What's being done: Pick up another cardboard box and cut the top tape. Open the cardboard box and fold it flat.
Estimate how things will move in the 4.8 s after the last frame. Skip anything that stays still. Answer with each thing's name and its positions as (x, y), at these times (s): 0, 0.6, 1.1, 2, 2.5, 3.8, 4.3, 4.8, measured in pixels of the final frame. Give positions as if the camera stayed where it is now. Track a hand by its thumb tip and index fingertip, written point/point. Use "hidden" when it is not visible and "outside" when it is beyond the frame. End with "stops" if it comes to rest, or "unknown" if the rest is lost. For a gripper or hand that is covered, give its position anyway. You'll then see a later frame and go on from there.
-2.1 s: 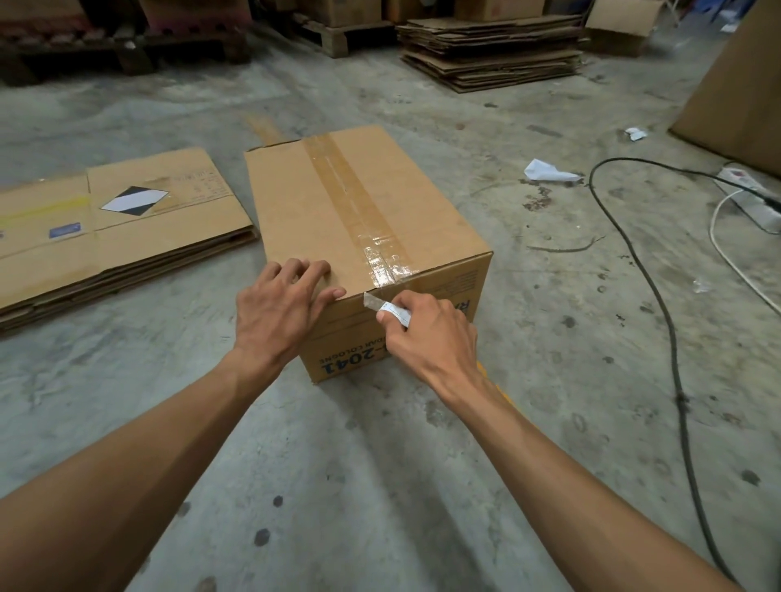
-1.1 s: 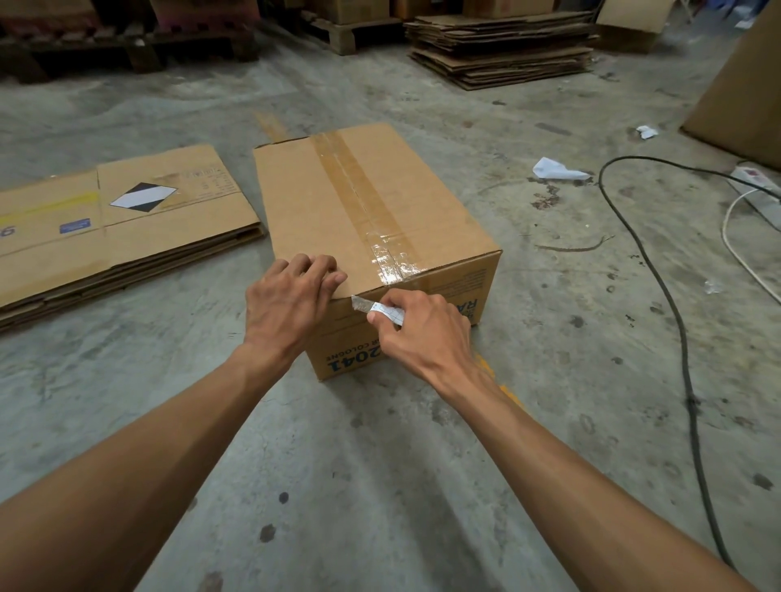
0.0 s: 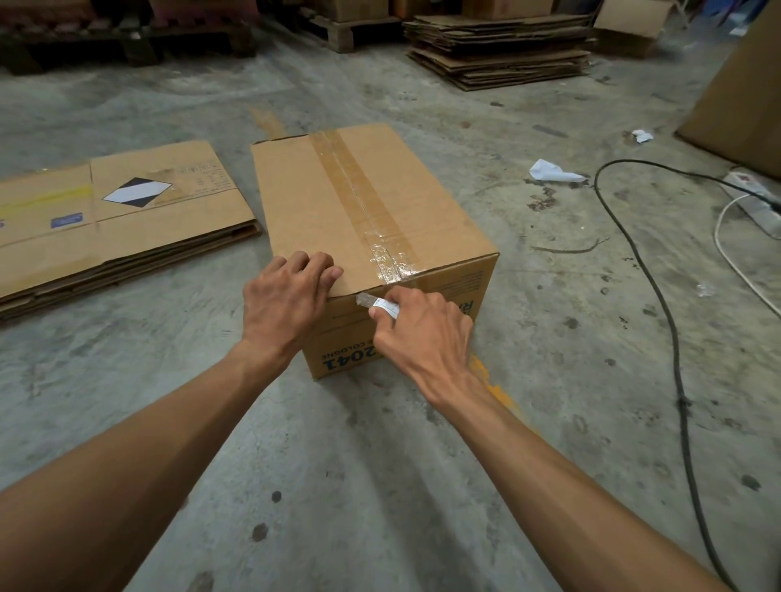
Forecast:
brown cardboard box with grey stripe: (373, 243) (370, 242) (372, 242) (369, 241) (367, 244) (363, 248) (347, 258) (337, 233)
blade with white paper handle: (382, 305) (399, 299) (398, 295) (416, 294) (464, 280) (366, 450) stops
left hand: (335, 263)/(322, 270) (331, 262)/(321, 270) (329, 263)/(321, 269) (328, 263)/(318, 276) (328, 264)/(317, 275) (365, 266)/(322, 268) (305, 260)/(278, 249) (143, 213)/(194, 250)
right hand: (372, 303)/(385, 297) (393, 296)/(406, 296) (391, 290)/(404, 298) (409, 289)/(422, 293) (460, 271)/(471, 283) (410, 285)/(435, 247) (397, 254)/(433, 247) (444, 218)/(440, 257)

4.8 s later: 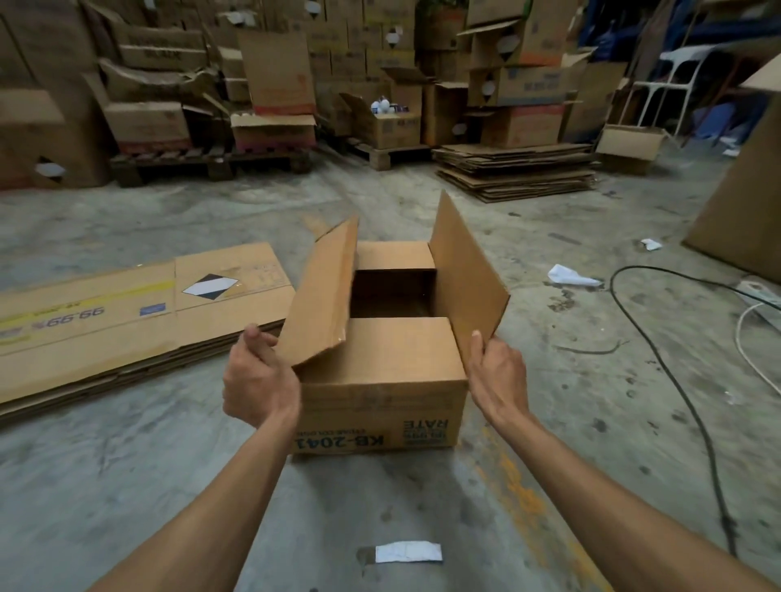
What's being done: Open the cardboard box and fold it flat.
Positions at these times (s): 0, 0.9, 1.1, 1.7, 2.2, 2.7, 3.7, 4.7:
brown cardboard box with grey stripe: (388, 339) (377, 329) (354, 324) (215, 355) (188, 425) (112, 429) (44, 470) (52, 471)
left hand: (247, 324)/(273, 349) (407, 276)/(393, 314) (360, 220)/(372, 274) outside outside outside outside/(4, 353) outside
right hand: (476, 329)/(473, 361) (458, 320)/(451, 341) (432, 244)/(441, 233) (76, 316)/(137, 267) outside (55, 314)/(84, 289) (290, 323)/(273, 313) (158, 548)/(153, 491)

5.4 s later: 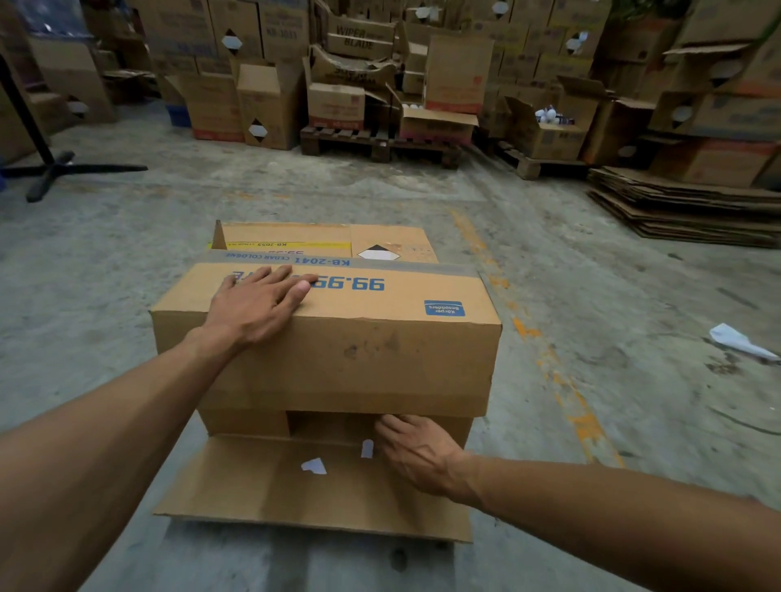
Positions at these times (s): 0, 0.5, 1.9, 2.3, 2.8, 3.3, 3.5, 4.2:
brown cardboard box with grey stripe: (327, 378) (314, 385) (317, 393) (348, 395) (328, 373) (339, 353) (339, 356) (318, 331)
left hand: (305, 280)/(314, 268) (317, 258)/(310, 261) (290, 328)/(329, 308) (294, 343)/(336, 288) (333, 275)/(305, 229) (319, 256)/(294, 200) (315, 297)/(292, 223) (301, 240)/(313, 192)
right hand: (394, 449)/(376, 430) (410, 447)/(388, 432) (431, 454)/(430, 443) (494, 378)/(506, 334) (402, 352)/(410, 317) (361, 324)/(358, 290) (365, 317)/(354, 286) (351, 304)/(339, 290)

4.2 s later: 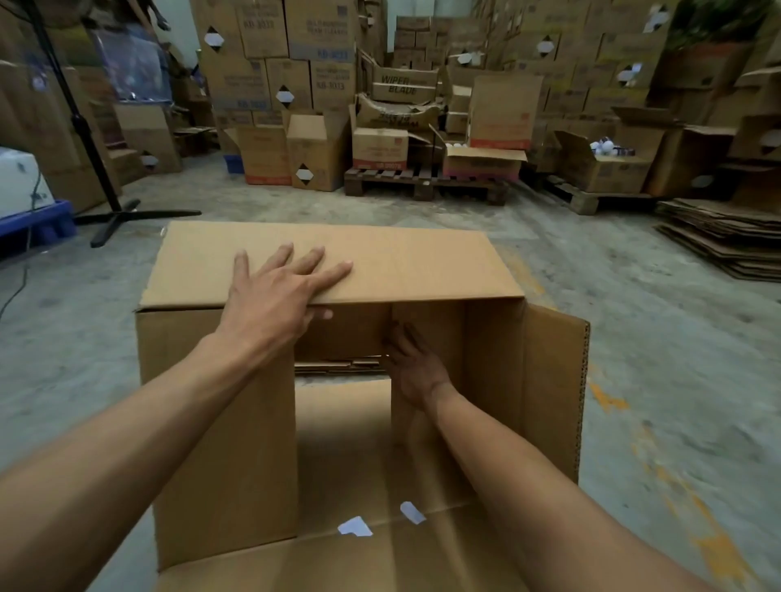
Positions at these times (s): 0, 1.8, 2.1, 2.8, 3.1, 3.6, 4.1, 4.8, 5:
brown cardboard box with grey stripe: (354, 409) hidden hidden (344, 444) (333, 456) (297, 484) (256, 510) (209, 513) (205, 521)

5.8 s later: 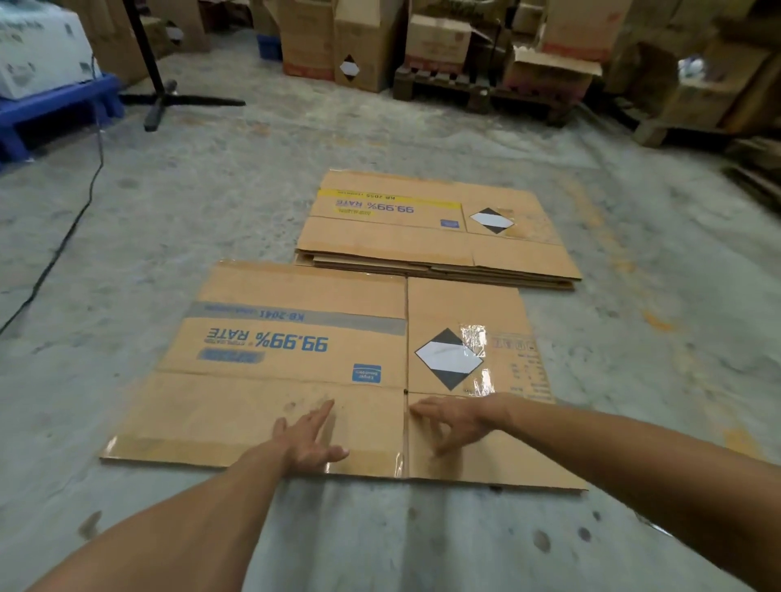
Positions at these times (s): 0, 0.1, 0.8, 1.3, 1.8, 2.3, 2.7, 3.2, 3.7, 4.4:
brown cardboard box with grey stripe: (360, 372) (361, 370) (369, 370) (373, 366) (377, 370) (401, 369) (447, 326) (480, 230) (466, 232) (460, 217)
left hand: (347, 444)/(328, 399) (339, 422)/(318, 388) (345, 382)/(337, 367) (366, 363)/(356, 342) (319, 385)/(295, 392) (286, 416)/(275, 434) (328, 361)/(321, 387) (395, 251)/(376, 264) (409, 238)/(400, 243) (426, 241)/(405, 243)
right hand: (428, 449)/(411, 397) (403, 408)/(401, 374) (390, 379)/(389, 356) (426, 356)/(428, 332) (486, 380)/(525, 357) (553, 381)/(558, 375) (620, 346)/(621, 338) (608, 252)/(609, 248) (516, 300)/(504, 275) (512, 269)/(503, 257)

